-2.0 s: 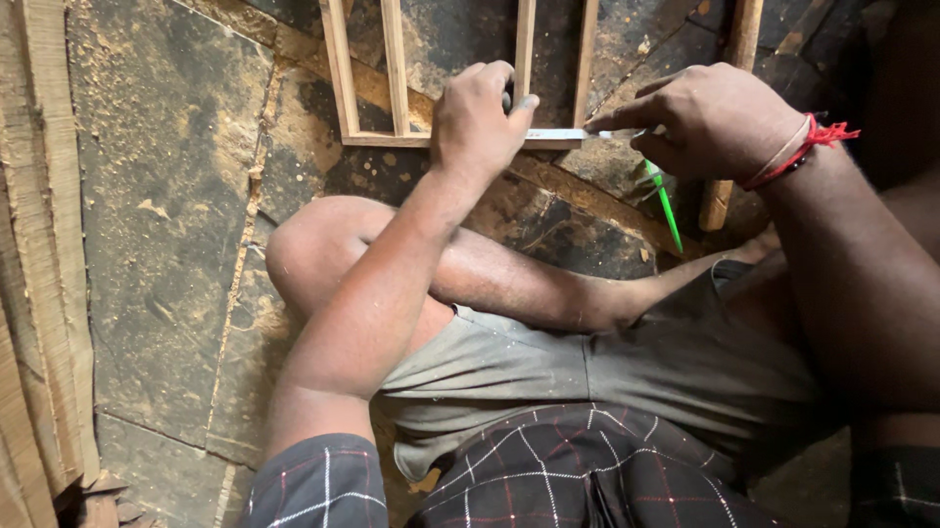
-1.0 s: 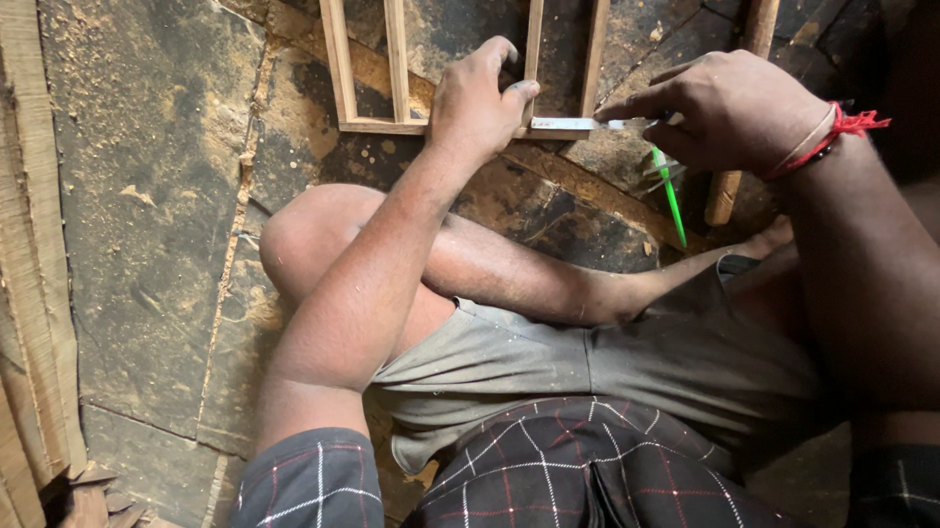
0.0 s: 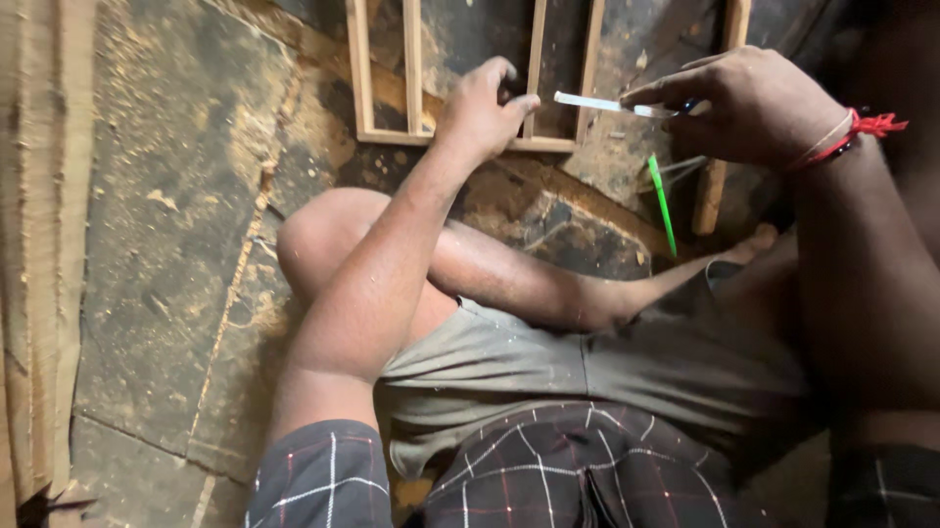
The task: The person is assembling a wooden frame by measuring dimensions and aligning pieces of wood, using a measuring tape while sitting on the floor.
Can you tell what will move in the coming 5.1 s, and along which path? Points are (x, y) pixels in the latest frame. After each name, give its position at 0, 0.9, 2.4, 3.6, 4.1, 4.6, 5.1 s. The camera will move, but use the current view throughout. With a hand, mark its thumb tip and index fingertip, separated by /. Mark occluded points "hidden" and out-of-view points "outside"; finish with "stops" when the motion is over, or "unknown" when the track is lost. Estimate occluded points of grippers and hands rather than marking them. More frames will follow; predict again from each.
wooden frame with two crossbars: (476, 41) (456, 11) (449, 17) (454, 16) (449, 25) stops
small measuring tape: (684, 107) outside (638, 109) (647, 91) (643, 94) stops
left hand: (534, 96)/(511, 80) (570, 46)/(562, 32) (529, 50)/(542, 9) (525, 48)/(537, 6) (521, 53)/(533, 11) stops
right hand: (659, 121)/(632, 95) (702, 2)/outside (618, 108)/(610, 72) (628, 92)/(619, 53) (625, 99)/(614, 53) stops

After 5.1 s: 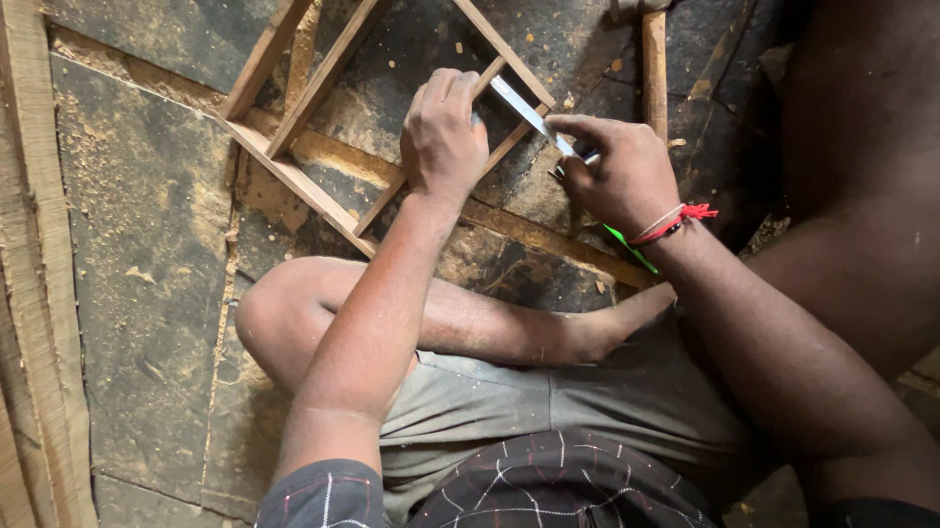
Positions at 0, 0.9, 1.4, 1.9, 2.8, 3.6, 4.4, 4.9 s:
wooden frame with two crossbars: (388, 98) (385, 111) (384, 130) (384, 98) (373, 145) (373, 145) (419, 116) (414, 99)
small measuring tape: (585, 153) (617, 189) (603, 196) (620, 195) (555, 206) (406, 199) (354, 159) (414, 161)
left hand: (466, 108)/(469, 72) (472, 110)/(464, 74) (487, 183)/(474, 162) (475, 134)/(479, 128) (563, 249)/(528, 146) (415, 198)/(396, 174) (364, 160)/(355, 150) (418, 161)/(415, 139)
right hand: (567, 159)/(549, 118) (582, 198)/(586, 167) (573, 212)/(589, 186) (583, 214)/(595, 188) (560, 200)/(543, 172) (483, 233)/(478, 209) (507, 237)/(529, 221) (516, 216)/(523, 203)

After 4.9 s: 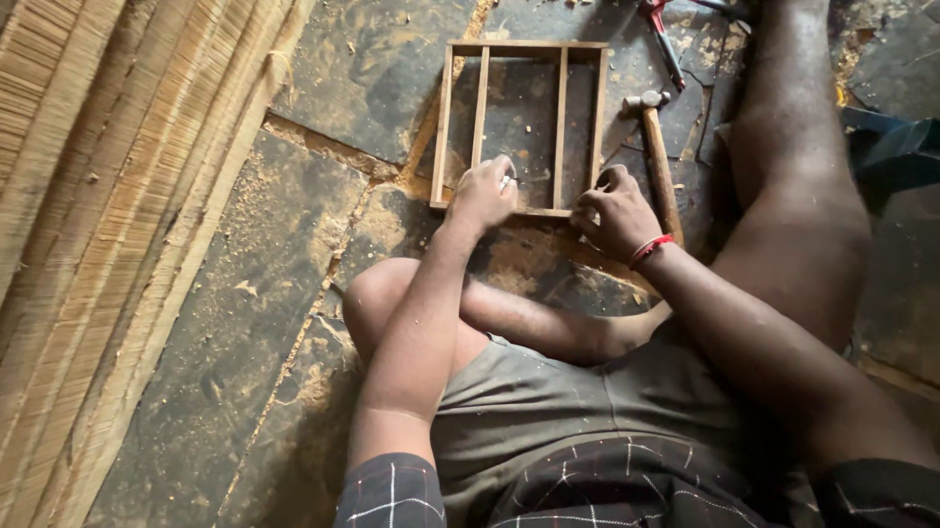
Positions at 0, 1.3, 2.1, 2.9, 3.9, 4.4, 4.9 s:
small measuring tape: (505, 182) (535, 192) (540, 195) (497, 189) (501, 187) (508, 187) (527, 202)
left hand: (510, 180)/(508, 167) (544, 208)/(558, 165) (558, 207)/(549, 149) (504, 193)/(505, 182) (507, 195)/(504, 181) (512, 188)/(513, 184) (528, 201)/(533, 194)
right hand: (577, 219)/(582, 211) (561, 230)/(561, 218) (577, 205)/(574, 190) (581, 202)/(583, 194) (568, 213)/(576, 206) (550, 226)/(561, 219) (548, 224)/(552, 219)

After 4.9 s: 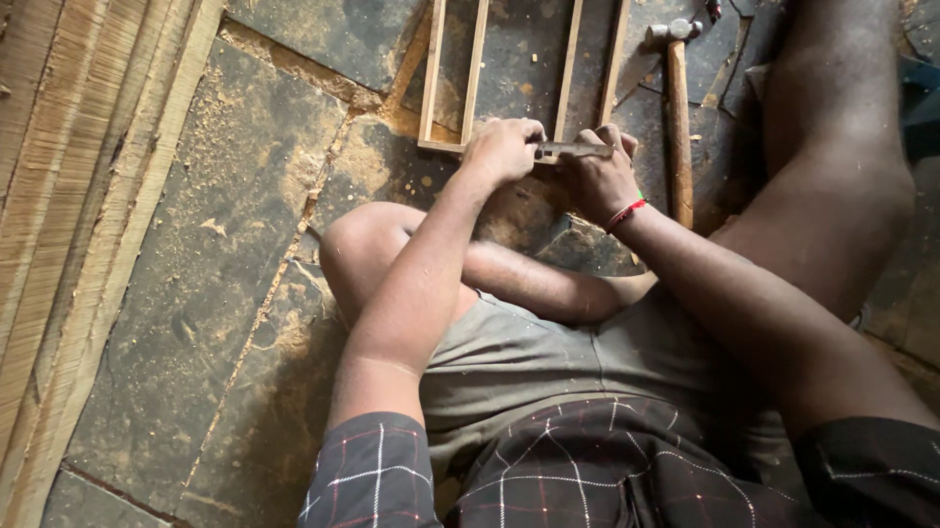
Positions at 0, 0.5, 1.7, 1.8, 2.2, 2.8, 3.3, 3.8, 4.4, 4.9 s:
small measuring tape: (535, 150) (539, 150) (523, 136) (525, 135) (521, 133) (452, 63) (431, 5) outside outside (451, 49)
left hand: (535, 148)/(541, 141) (535, 146)/(543, 137) (528, 136)/(531, 134) (528, 136)/(530, 135) (527, 131)/(526, 135) (463, 63)/(458, 56) (441, 1)/outside outside outside (455, 51)/(455, 38)
right hand: (555, 176)/(560, 171) (554, 176)/(559, 171) (596, 147)/(599, 142) (596, 146)/(600, 143) (593, 145)/(597, 141) (632, 52)/(630, 51) outside outside outside (620, 48)/(621, 59)

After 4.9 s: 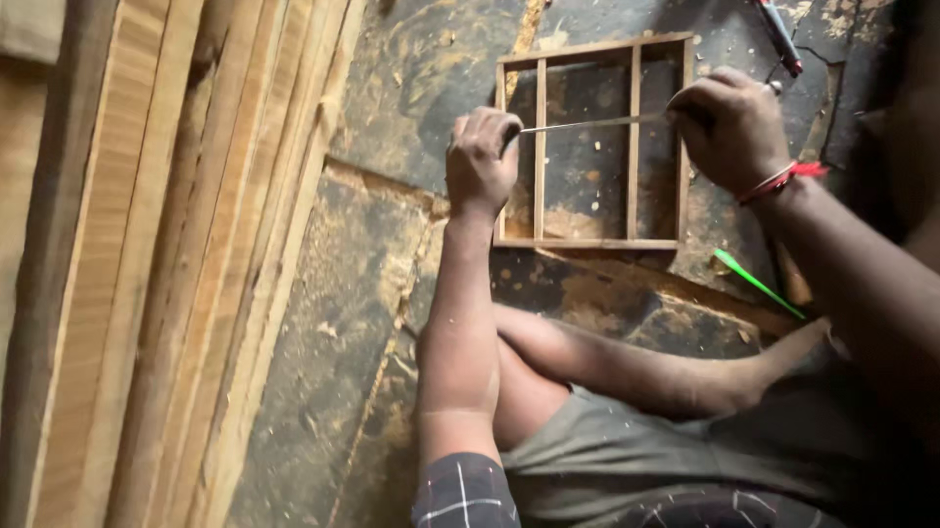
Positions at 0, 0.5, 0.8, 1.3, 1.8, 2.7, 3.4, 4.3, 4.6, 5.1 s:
small measuring tape: (507, 135) (475, 200) (471, 207) (479, 220) (477, 215) (480, 222) (480, 223) (489, 224) stops
left hand: (511, 136)/(510, 126) (484, 199)/(482, 194) (482, 208)/(480, 203) (487, 221)/(486, 213) (486, 223)/(481, 210) (482, 227)/(479, 214) (482, 228)/(478, 212) (482, 218)/(490, 203) (486, 199)/(474, 198) (485, 220)/(490, 200)
right hand: (675, 109)/(676, 119) (646, 209)/(632, 177) (674, 247)/(654, 219) (608, 228)/(604, 221) (612, 228)/(605, 220) (613, 226)/(608, 217) (611, 225)/(607, 217) (624, 219)/(622, 214) (622, 214)/(619, 210) (616, 218)/(612, 211)

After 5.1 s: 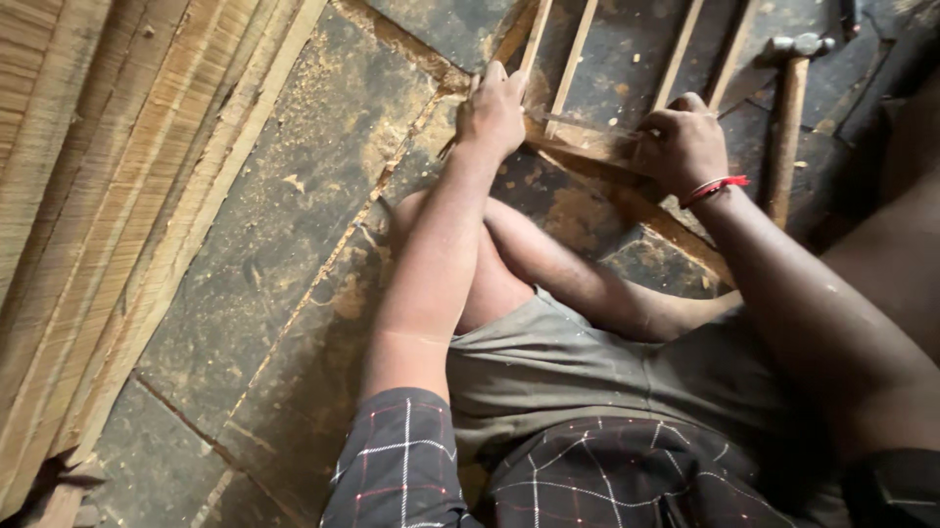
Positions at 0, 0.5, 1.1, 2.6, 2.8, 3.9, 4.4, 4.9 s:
small measuring tape: (513, 109) (555, 114) (576, 126) (623, 154) (622, 152) (618, 154) stops
left hand: (509, 106)/(520, 86) (565, 121)/(565, 98) (586, 136)/(583, 114) (621, 161)/(620, 157) (620, 161)/(618, 158) (615, 163)/(615, 148) (619, 169)/(617, 151) (618, 170)/(615, 154)
right hand: (644, 136)/(642, 128) (688, 140)/(685, 135) (689, 153)/(688, 145) (632, 184)/(645, 176) (632, 180)/(648, 176) (631, 182)/(639, 177) (632, 184)/(640, 177) (640, 181)/(657, 160)

